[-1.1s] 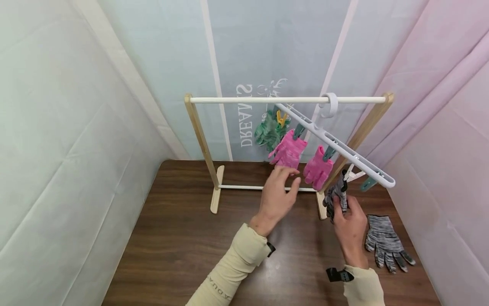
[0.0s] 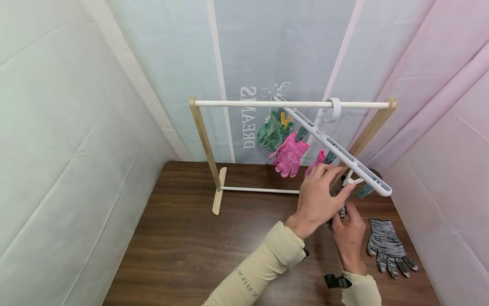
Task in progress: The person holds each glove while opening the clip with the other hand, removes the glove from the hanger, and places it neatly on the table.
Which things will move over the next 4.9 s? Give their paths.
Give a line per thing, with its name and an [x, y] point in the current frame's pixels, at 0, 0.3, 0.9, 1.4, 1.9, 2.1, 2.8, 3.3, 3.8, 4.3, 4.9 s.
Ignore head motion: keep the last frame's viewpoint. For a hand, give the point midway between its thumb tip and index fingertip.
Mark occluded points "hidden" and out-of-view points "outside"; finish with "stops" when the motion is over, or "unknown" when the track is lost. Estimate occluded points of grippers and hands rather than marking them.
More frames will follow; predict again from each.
gray striped knit glove: [342, 207] [342, 211] [342, 214] [341, 218] [340, 226] [336, 233] [339, 241] [339, 249] [339, 251] [338, 251] [335, 248]
white plastic clip hanger: [322, 136] [322, 136] [322, 137] [321, 136] [320, 135] [320, 136] [335, 141] stops
left hand: [356, 178] [362, 178] [364, 180] [364, 180] [362, 181] [363, 181] [358, 180] [300, 177] [240, 170] [212, 166] [210, 160]
right hand: [343, 205] [343, 206] [343, 209] [344, 213] [345, 227] [344, 230] [351, 237] [354, 242] [359, 242] [360, 246] [342, 260]

